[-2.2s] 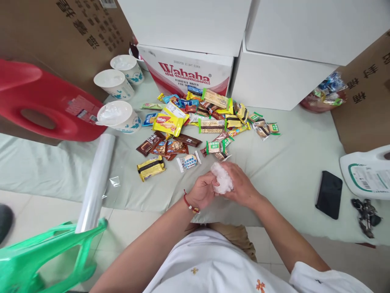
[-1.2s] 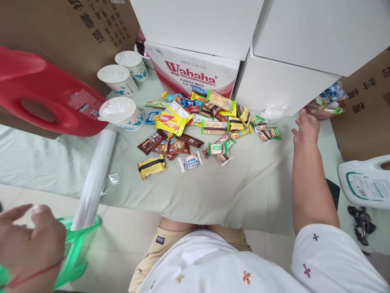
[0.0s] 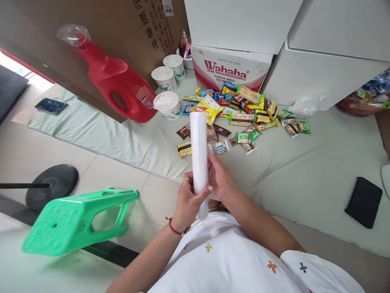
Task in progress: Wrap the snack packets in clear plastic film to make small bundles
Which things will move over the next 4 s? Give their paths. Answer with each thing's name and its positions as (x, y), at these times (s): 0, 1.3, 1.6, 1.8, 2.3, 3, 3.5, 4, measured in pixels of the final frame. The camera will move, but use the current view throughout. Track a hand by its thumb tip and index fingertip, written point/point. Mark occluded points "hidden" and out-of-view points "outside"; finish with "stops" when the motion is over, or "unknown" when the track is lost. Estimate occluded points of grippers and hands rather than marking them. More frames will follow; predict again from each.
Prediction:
roll of plastic film: (200, 164) (208, 177) (212, 176) (213, 178) (223, 181) (165, 172) (153, 155) (150, 155)
clear plastic film sheet: hidden (277, 168) (286, 171) (279, 177) (277, 184) (270, 181) (252, 182) (252, 182)
left hand: (213, 184)/(201, 175) (206, 167)/(215, 163) (214, 167)/(216, 164) (221, 164)/(217, 164) (230, 164)/(221, 161) (172, 158)/(168, 162) (165, 143)/(150, 141) (212, 159)/(214, 158)
right hand: (212, 151)/(201, 162) (347, 125)/(331, 136) unknown

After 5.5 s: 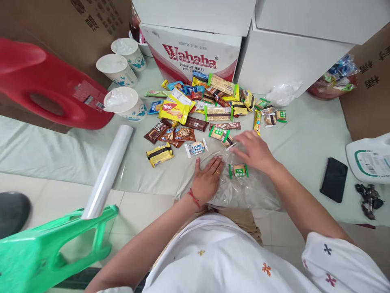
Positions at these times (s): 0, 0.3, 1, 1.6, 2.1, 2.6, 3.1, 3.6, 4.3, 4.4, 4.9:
clear plastic film sheet: (235, 181) (235, 181) (235, 181) (241, 178) (239, 184) (236, 183) (237, 180) (234, 171) (237, 168) stops
small green snack packet: (239, 171) (239, 171) (239, 171) (239, 171) (233, 173) (233, 172) (231, 171) (226, 168) (226, 170) (227, 171) (228, 174)
small green snack packet: (219, 133) (221, 126) (245, 154) (239, 157) (241, 169) stops
small white and brown snack packet: (229, 142) (230, 145) (235, 154) (237, 161) (245, 172) stops
left hand: (217, 176)/(226, 163) (218, 176)/(225, 164) (217, 176)/(225, 163) (228, 156)/(231, 140) (226, 168)/(229, 165) (229, 180)/(231, 179) (225, 178)/(230, 179) (220, 183)/(225, 163) (215, 170)/(218, 166) (217, 171)/(219, 170) (231, 167)/(222, 169)
right hand: (227, 152)/(229, 142) (222, 135)/(227, 127) (239, 162)/(238, 149) (248, 155)/(243, 148) (247, 173)/(247, 169) (244, 209)/(240, 198) (255, 176)/(249, 178) (245, 157)/(245, 161) (256, 165)/(259, 164) (256, 166)/(259, 165) (252, 158)/(254, 160)

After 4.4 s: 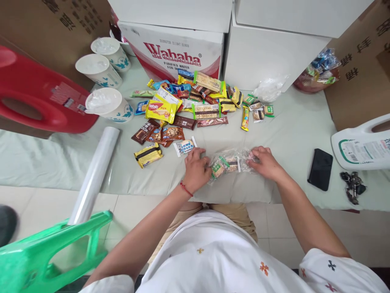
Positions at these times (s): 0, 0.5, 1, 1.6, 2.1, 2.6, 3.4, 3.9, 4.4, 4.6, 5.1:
roll of plastic film: (95, 175) (95, 175) (95, 175) (95, 175) (95, 175) (95, 175) (95, 175) (95, 175) (95, 175) (90, 165) (104, 185)
clear plastic film sheet: (229, 164) (229, 164) (221, 171) (226, 171) (226, 170) (227, 170) (242, 165) (336, 67) hidden hidden hidden
small green snack packet: (219, 167) (219, 169) (217, 172) hidden hidden (225, 167) (234, 158) (333, 73) hidden hidden hidden
small green snack packet: (230, 161) (230, 163) (228, 162) (231, 160) (232, 159) (235, 160) (239, 161) (336, 66) hidden hidden hidden
left hand: (207, 167)/(210, 166) (221, 163)/(213, 165) (210, 170)/(204, 174) (221, 167)/(221, 171) (224, 174)/(226, 158) (227, 173)/(224, 157) (240, 166)/(236, 161) (181, 167)/(181, 167) unknown
right hand: (246, 160)/(249, 160) (241, 152)/(244, 154) (220, 175)/(220, 163) (218, 186)/(219, 167) (223, 188)/(220, 173) (236, 169)/(221, 159) (238, 169)/(242, 171) (353, 60)/(346, 72) (283, 129)/(284, 129) (277, 151)/(279, 151) (230, 160)/(230, 159)

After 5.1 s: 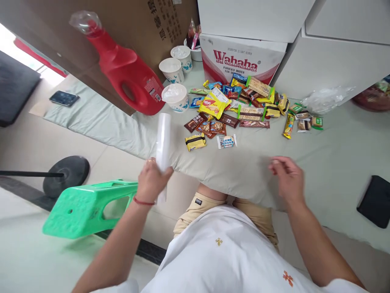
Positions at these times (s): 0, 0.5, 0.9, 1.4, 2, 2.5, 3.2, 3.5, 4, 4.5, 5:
roll of plastic film: (163, 157) (211, 157) (216, 174) (221, 168) (226, 173) (224, 166) (225, 175) (223, 174) (220, 170) (205, 172) (155, 165)
clear plastic film sheet: hidden hidden (229, 172) (231, 158) (264, 170) (277, 172) (271, 172) (264, 174) (264, 170) (264, 172) (265, 173)
left hand: (171, 165)/(162, 163) (214, 179)/(207, 163) (223, 169)/(219, 173) (219, 168)/(224, 167) (236, 171)/(229, 164) (233, 164)/(225, 160) (233, 158)/(223, 156) (230, 156)/(226, 158) (229, 156)/(220, 154) (215, 149)/(208, 153) (164, 137)/(156, 143)
right hand: (273, 161)/(271, 160) (211, 157)/(215, 164) (231, 155)/(231, 165) (227, 161)/(227, 167) (294, 147)/(290, 154) (321, 154)/(316, 162) (309, 161)/(309, 164) (269, 158)/(268, 152) (282, 166)/(286, 157) (243, 158)/(247, 144) (246, 157)/(249, 144)

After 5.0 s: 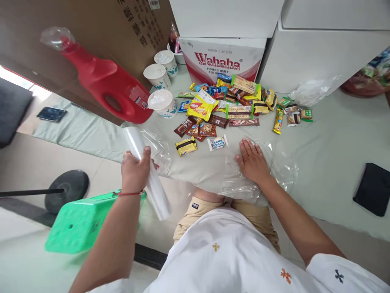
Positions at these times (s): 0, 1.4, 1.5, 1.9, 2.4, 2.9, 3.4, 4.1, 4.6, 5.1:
roll of plastic film: (147, 173) (151, 153) stops
slim yellow snack bar: (278, 120) (278, 120) (278, 120) (278, 120) (278, 120) (281, 127) (242, 122) (239, 123) (256, 168) (262, 169)
reddish-brown snack bar: (244, 122) (244, 122) (244, 122) (244, 122) (244, 122) (244, 122) (240, 124) (238, 129) (256, 172) (260, 170)
dark brown chocolate bar packet: (218, 121) (218, 121) (218, 121) (218, 121) (218, 121) (218, 121) (218, 121) (238, 127) (254, 164) (261, 163)
left hand: (152, 145)/(146, 151) (247, 157)/(249, 146) (246, 158)/(248, 146) (246, 157)/(249, 145) (248, 170)/(247, 151) (247, 172)/(247, 153) (247, 172)/(247, 153) (246, 171)/(247, 153) (234, 165)/(244, 149) (243, 147)/(248, 135)
right hand: (239, 156)/(241, 142) (304, 153)/(302, 144) (301, 177)/(299, 170) (293, 205)/(286, 201) (321, 172)/(316, 169) (280, 133)/(283, 131) (246, 127)/(248, 123) (243, 135)/(244, 127) (265, 178)/(258, 164) (266, 145)/(263, 137)

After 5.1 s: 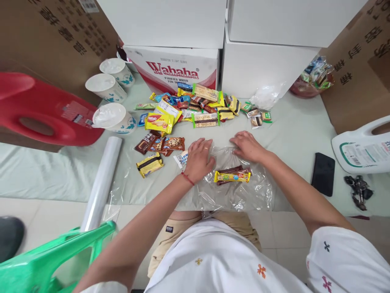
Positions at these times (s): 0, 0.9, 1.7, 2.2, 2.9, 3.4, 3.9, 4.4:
clear plastic film sheet: (233, 179) (237, 187) (232, 185) (232, 179) (236, 171) (237, 173) (230, 175) (230, 175)
slim yellow snack bar: (232, 177) (233, 188) (234, 184) (236, 185) (234, 180) (236, 180) (228, 185) (229, 184)
left hand: (212, 158)/(215, 144) (218, 199)/(215, 196) (223, 194)/(223, 196) (229, 218)/(232, 193) (211, 177)/(219, 167) (217, 180)/(233, 171) (215, 179)/(224, 169) (217, 180)/(215, 184)
right hand: (235, 151)/(231, 143) (253, 190)/(245, 186) (249, 180)/(241, 179) (241, 168)/(242, 172) (254, 152)/(255, 150) (251, 160)/(252, 159) (227, 174)/(228, 171) (225, 188)/(228, 170)

